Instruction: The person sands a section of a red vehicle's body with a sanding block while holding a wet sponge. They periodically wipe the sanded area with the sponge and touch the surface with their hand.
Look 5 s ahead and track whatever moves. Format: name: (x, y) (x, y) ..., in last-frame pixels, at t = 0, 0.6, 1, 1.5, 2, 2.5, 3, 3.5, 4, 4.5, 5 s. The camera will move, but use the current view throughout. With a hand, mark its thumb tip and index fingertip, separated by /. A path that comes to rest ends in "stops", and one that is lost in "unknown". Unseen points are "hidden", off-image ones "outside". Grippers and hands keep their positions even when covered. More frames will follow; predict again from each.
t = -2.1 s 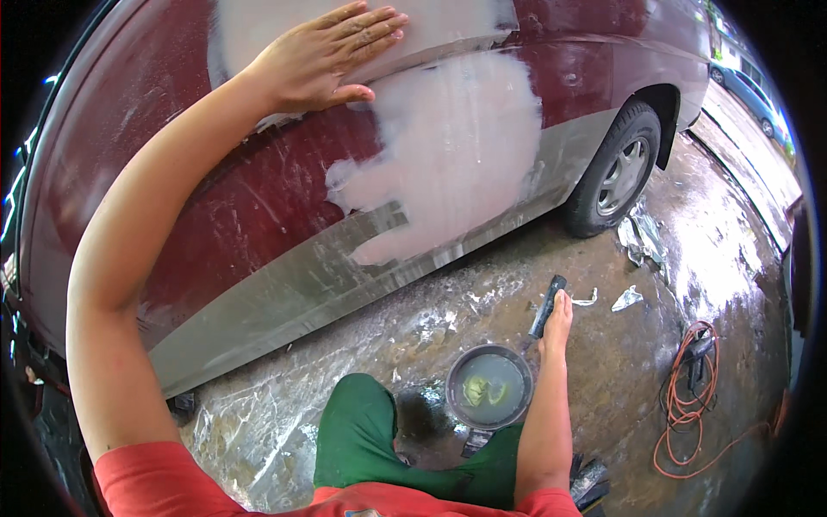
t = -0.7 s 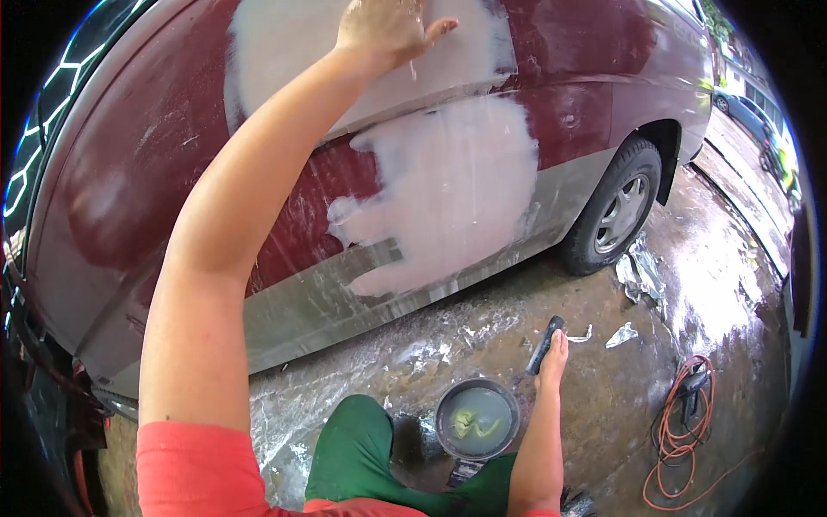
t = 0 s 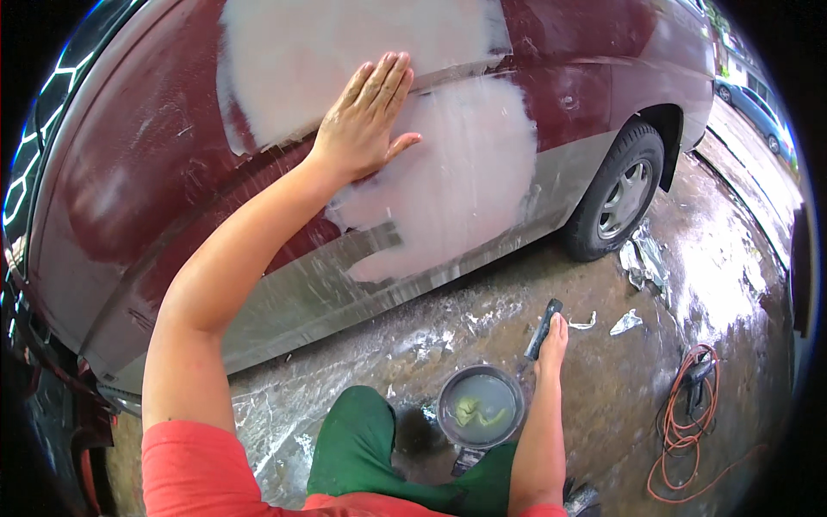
black sanding block: (543, 330) (539, 328) (539, 327) (553, 335) (559, 336) (554, 343) (544, 376) (538, 353) (418, 187) (316, 126) (347, 111)
green sponge cloth: (472, 412) (472, 412) (472, 412) (472, 412) (472, 412) (481, 420) (485, 393) (533, 360) outside outside outside
left hand: (421, 131)/(410, 65) (466, 80)/(489, 30) (389, 109)/(414, 45) (348, 80)/(344, 25) (481, 382)/(488, 365) (474, 415)/(477, 413) (468, 364)/(483, 371) (533, 386)/(524, 348) outside outside outside
right hand: (556, 313)/(555, 310) (552, 312)/(548, 307) (553, 310)/(550, 306) (568, 317)/(560, 316) (576, 319)/(571, 318) (569, 324)/(562, 325) (553, 353)/(550, 356) (546, 354)/(535, 363) (443, 151)/(459, 178) (366, 88)/(404, 120) (384, 68)/(418, 103)

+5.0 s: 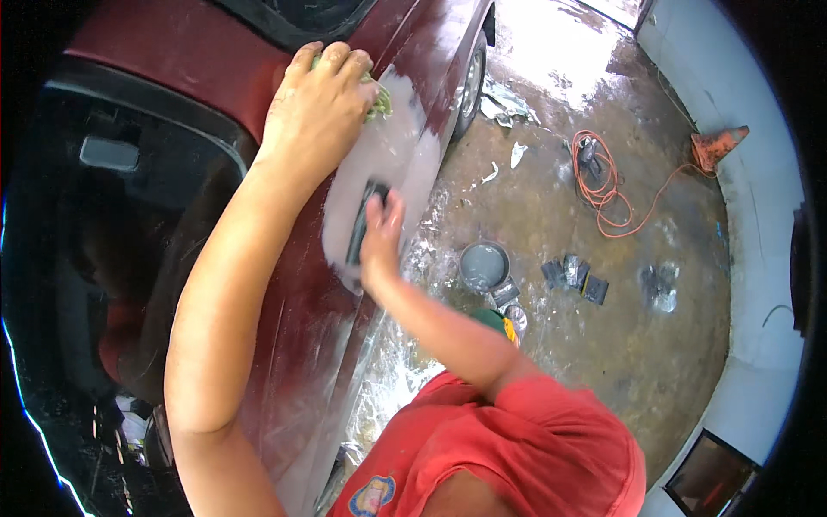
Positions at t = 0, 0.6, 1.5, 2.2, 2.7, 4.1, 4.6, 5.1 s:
black sanding block: (366, 222) (402, 135) (373, 188) (398, 142) (362, 211) (379, 169) (404, 127) (387, 151)
green sponge cloth: (364, 93) (338, 68) (330, 63) (328, 61) (318, 71) (318, 66) (320, 64) (315, 69)
left hand: (356, 105)/(373, 78) (368, 108)/(376, 96) (367, 105)/(371, 96) (371, 100)/(386, 83) (364, 105)/(378, 92) (367, 101)/(375, 89) (369, 106)/(375, 98) (363, 105)/(372, 96)
right hand: (375, 188)/(387, 183) (405, 120)/(412, 120) (383, 158)/(397, 155) (403, 128)/(403, 131) (377, 173)/(389, 167) (381, 148)/(397, 141) (408, 112)/(416, 112) (392, 137)/(402, 130)

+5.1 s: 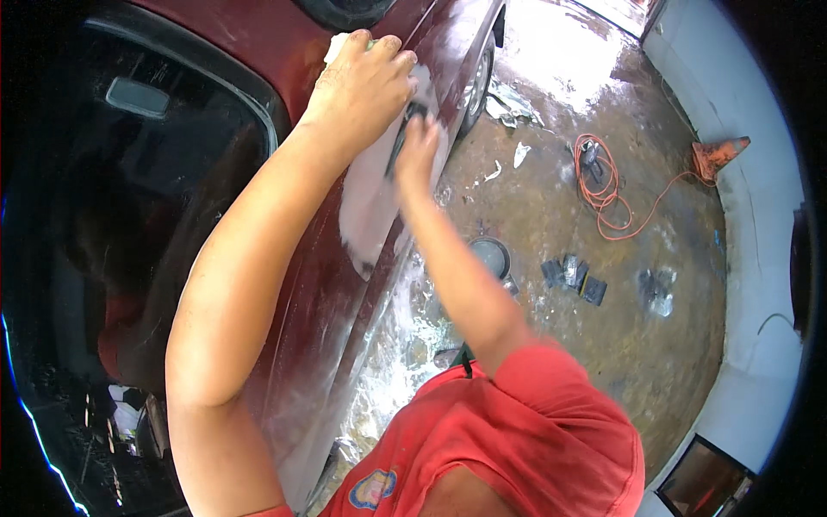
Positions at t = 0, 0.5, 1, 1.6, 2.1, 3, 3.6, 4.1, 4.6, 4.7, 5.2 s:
black sanding block: (403, 137) (414, 127) (374, 200) (412, 129) (413, 132) (387, 172) (378, 195) (399, 137) (420, 113) (395, 152) (369, 211)
right hand: (410, 123)/(419, 118) (426, 104)/(435, 103) (379, 178)/(401, 152) (412, 113)/(433, 98) (416, 115)/(438, 107) (395, 150)/(410, 143) (390, 163)/(406, 153) (401, 125)/(416, 117) (422, 101)/(432, 99) (402, 134)/(416, 127) (379, 178)/(398, 162)

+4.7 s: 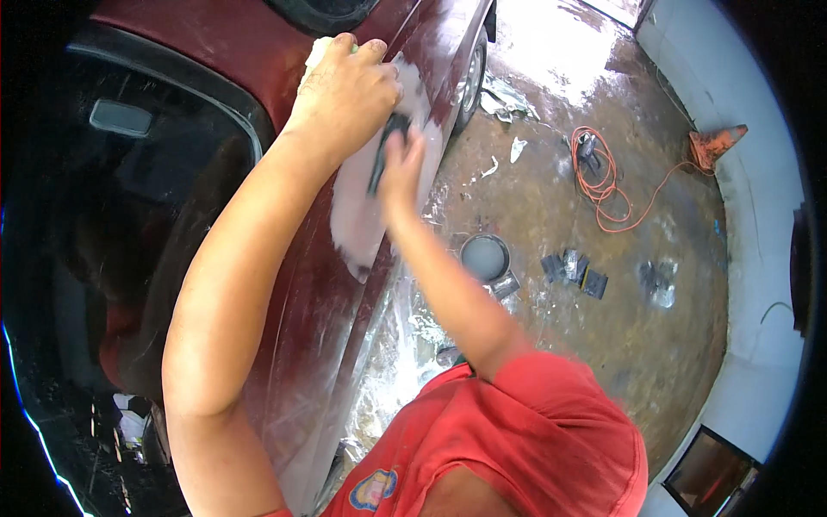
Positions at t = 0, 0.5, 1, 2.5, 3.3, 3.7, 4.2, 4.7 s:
black sanding block: (386, 153) (362, 214) (373, 177) (384, 160) (396, 138) (397, 120) (369, 176) (359, 212)
right hand: (392, 134)/(408, 126) (371, 180)/(391, 162) (380, 153)/(399, 137) (395, 143)/(411, 129) (392, 132)/(410, 121) (397, 109)/(412, 100) (379, 152)/(398, 134) (364, 190)/(384, 166)

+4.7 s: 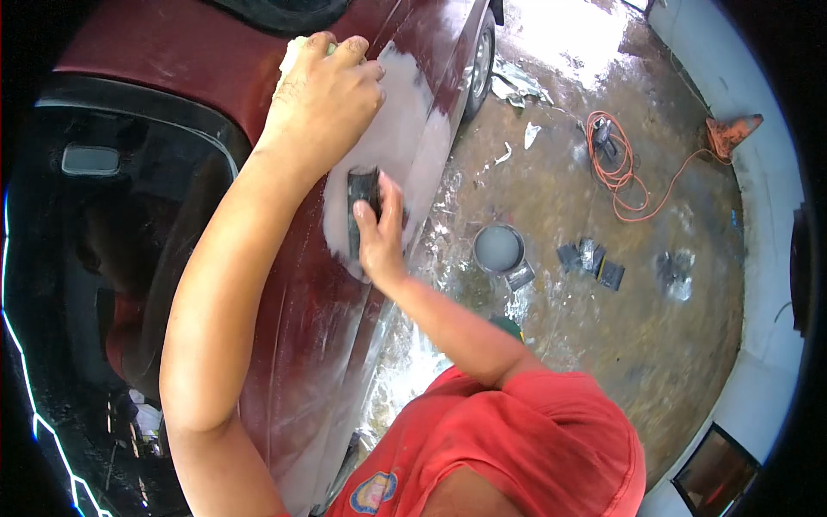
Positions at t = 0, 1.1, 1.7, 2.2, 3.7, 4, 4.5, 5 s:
black sanding block: (360, 211) (400, 140) (365, 189) (386, 133) (367, 175) (414, 115) (394, 149) (358, 206)
right hand: (364, 188)/(385, 161) (403, 126)/(415, 118) (365, 169)/(386, 143) (380, 127)/(403, 107) (372, 154)/(396, 131) (410, 106)/(427, 96) (398, 136)/(413, 123) (370, 178)/(390, 159)

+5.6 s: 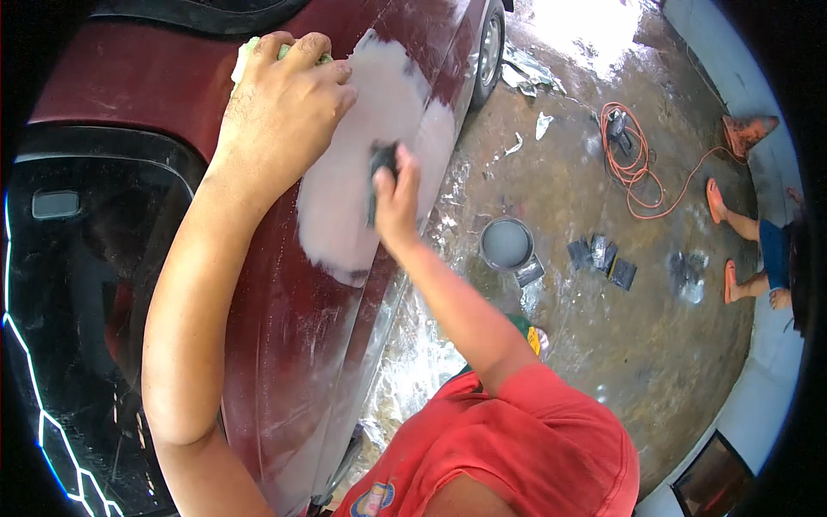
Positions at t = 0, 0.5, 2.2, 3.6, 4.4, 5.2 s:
black sanding block: (380, 181) (454, 253) (503, 185) (498, 176) stops
green sponge cloth: (261, 56) (310, 55) (507, 242) (505, 255) stops
left hand: (331, 93)/(335, 89) (319, 106)/(341, 64) (507, 249)/(507, 242) (434, 124)/(428, 86) (412, 211)/(401, 174) (420, 188)/(410, 155)
right hand: (379, 169)/(400, 146) (463, 233)/(460, 229) (504, 171)/(497, 169) (500, 165)/(495, 158) (496, 167)/(493, 160) (496, 171)/(493, 163)

